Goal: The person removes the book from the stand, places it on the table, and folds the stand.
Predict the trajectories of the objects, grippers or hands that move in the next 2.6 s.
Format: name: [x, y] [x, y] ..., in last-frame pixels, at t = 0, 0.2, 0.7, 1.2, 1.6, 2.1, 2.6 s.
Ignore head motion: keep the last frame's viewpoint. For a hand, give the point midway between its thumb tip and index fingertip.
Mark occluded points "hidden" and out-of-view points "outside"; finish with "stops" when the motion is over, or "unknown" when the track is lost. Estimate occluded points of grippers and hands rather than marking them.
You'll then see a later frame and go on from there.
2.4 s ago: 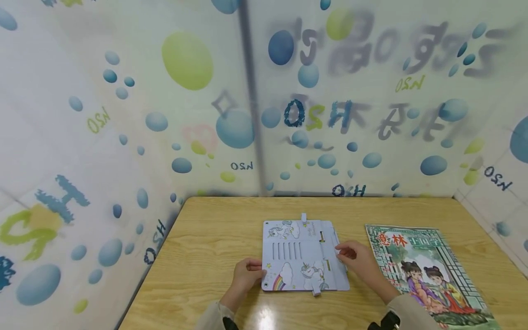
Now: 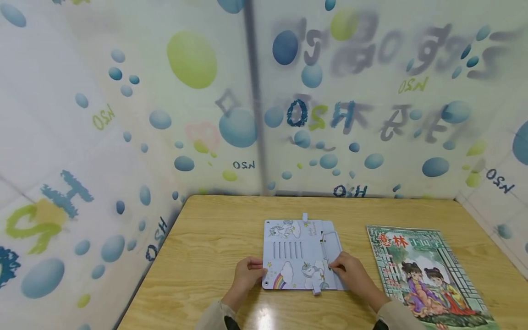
left hand: [261, 269] [262, 269] [258, 255] [276, 221] [294, 214] [301, 215] [302, 219]
right hand: [326, 269] [327, 269] [325, 277] [313, 295] [311, 293] [310, 290] [310, 287]

